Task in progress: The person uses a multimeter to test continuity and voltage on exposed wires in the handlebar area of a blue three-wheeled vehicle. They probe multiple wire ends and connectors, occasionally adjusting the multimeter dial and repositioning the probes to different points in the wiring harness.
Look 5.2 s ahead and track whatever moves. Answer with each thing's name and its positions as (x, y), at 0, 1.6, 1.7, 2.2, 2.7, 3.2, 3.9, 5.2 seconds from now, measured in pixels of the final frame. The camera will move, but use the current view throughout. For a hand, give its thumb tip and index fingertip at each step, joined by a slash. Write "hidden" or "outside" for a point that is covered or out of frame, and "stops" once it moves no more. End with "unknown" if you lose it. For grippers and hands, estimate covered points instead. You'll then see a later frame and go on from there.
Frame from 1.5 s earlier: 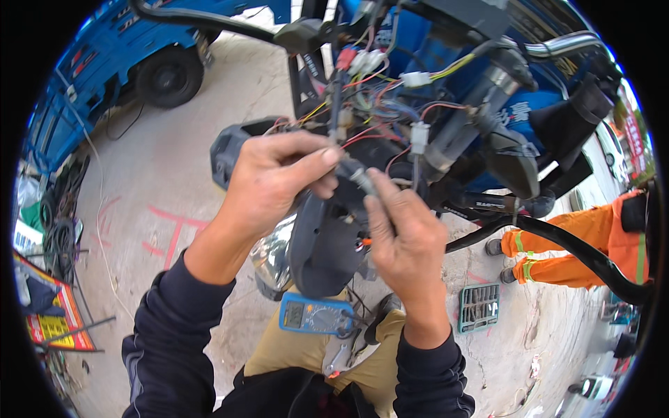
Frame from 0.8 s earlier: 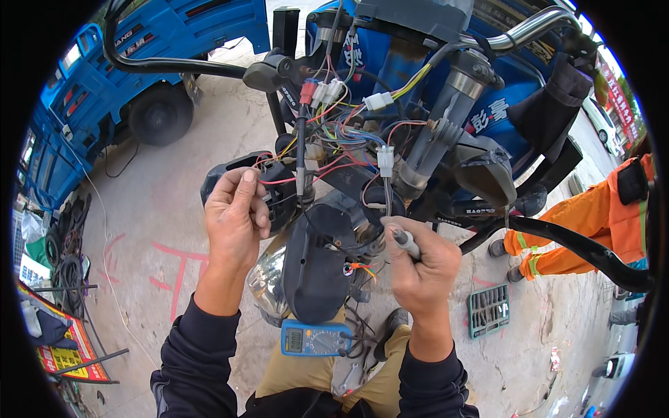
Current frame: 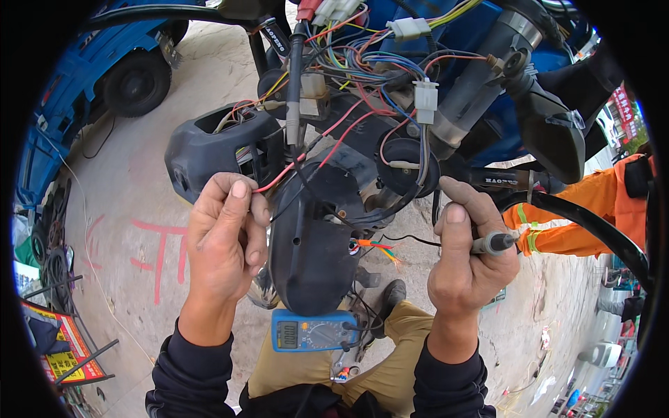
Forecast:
grey test probe: (493, 242) (311, 293) (296, 293) (241, 268) (250, 293) (265, 302) (346, 145) (398, 225)
red wire: (293, 164) (266, 151) (267, 150) (266, 157) (248, 137) (253, 139) hidden (290, 124)
red wire: (340, 141) (340, 141) (340, 141) (340, 141) (340, 141) (340, 141) (340, 141) (357, 139)
thin black wire: (350, 224) (315, 199) (315, 199) (315, 199) (315, 199) (315, 199) hidden hidden
left hand: (235, 179)/(249, 190) (201, 168)/(223, 166) (196, 168)/(220, 166) (195, 175)/(218, 171) (183, 151)/(200, 140) (196, 155)/(206, 145) (305, 109)/(320, 103) (241, 136)/(257, 104)
right hand: (458, 207)/(449, 179) (359, 253)/(353, 195) (317, 271)/(300, 198) (278, 272)/(272, 228) (282, 287)/(271, 250) (294, 291)/(281, 257) (356, 165)/(356, 132) (361, 209)/(371, 169)

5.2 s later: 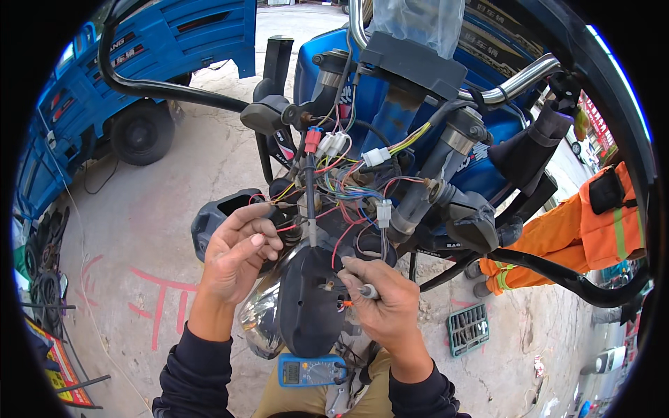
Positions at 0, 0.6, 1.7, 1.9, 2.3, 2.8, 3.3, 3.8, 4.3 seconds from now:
grey test probe: (368, 292) (358, 297) (295, 334) stops
red wire: (297, 225) (306, 237) (292, 243) stops
red wire: (341, 239) (339, 250) stops
left hand: (265, 232)/(272, 206) (267, 250)/(266, 242) (248, 256)/(253, 248) stops
right hand: (344, 282)/(350, 257) (324, 294)/(336, 289) (305, 329)/(299, 321) (307, 330)/(298, 320) (303, 329)/(302, 322) (306, 329)/(298, 321) (306, 329)/(299, 320) (302, 329)/(303, 322) (302, 329)/(305, 322)

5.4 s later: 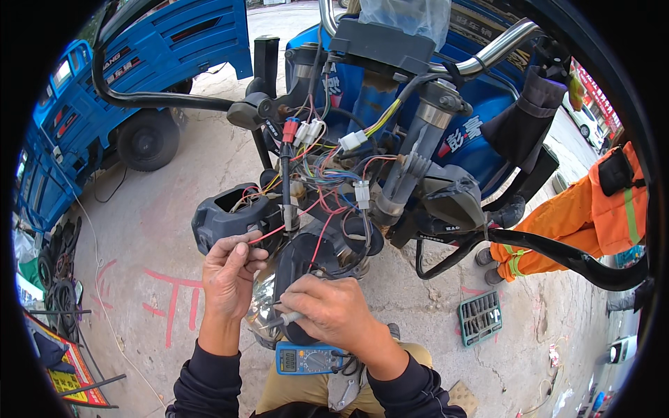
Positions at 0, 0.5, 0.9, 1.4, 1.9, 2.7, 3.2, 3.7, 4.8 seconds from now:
grey test probe: (289, 318) (302, 306) (299, 309) (297, 311) (296, 309) (287, 318) (288, 316) (290, 317) (332, 284)
red wire: (280, 228) (279, 225) (282, 234) (285, 241) (284, 242) (283, 240) (284, 240) (283, 239) (306, 246)
left hand: (238, 246)/(244, 238) (247, 244)/(248, 231) (252, 249)/(253, 239) (255, 254)/(259, 247) (255, 255)/(259, 248) (252, 253)/(255, 245) (252, 254)/(255, 246) (251, 252)/(254, 244) (291, 259)/(297, 247)
right hand: (294, 313)/(291, 303) (296, 301)/(293, 289) (301, 302)/(293, 289) (300, 304)/(293, 292) (300, 304)/(292, 290) (304, 317)/(294, 304) (303, 316)/(292, 303) (301, 314)/(289, 300) (316, 276)/(315, 259)

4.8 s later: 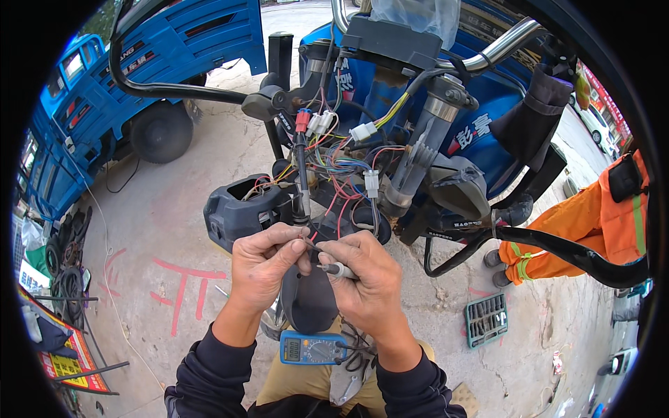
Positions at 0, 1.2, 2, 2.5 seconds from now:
grey test probe: (339, 270) (344, 256) (378, 225) (329, 244)
red wire: (315, 233) (325, 205) stops
thin black wire: (315, 251) (322, 243) (327, 254) (310, 238)
right hand: (324, 262)/(324, 244) (327, 254)/(330, 244) (379, 241)/(369, 222) (337, 258)/(339, 237)

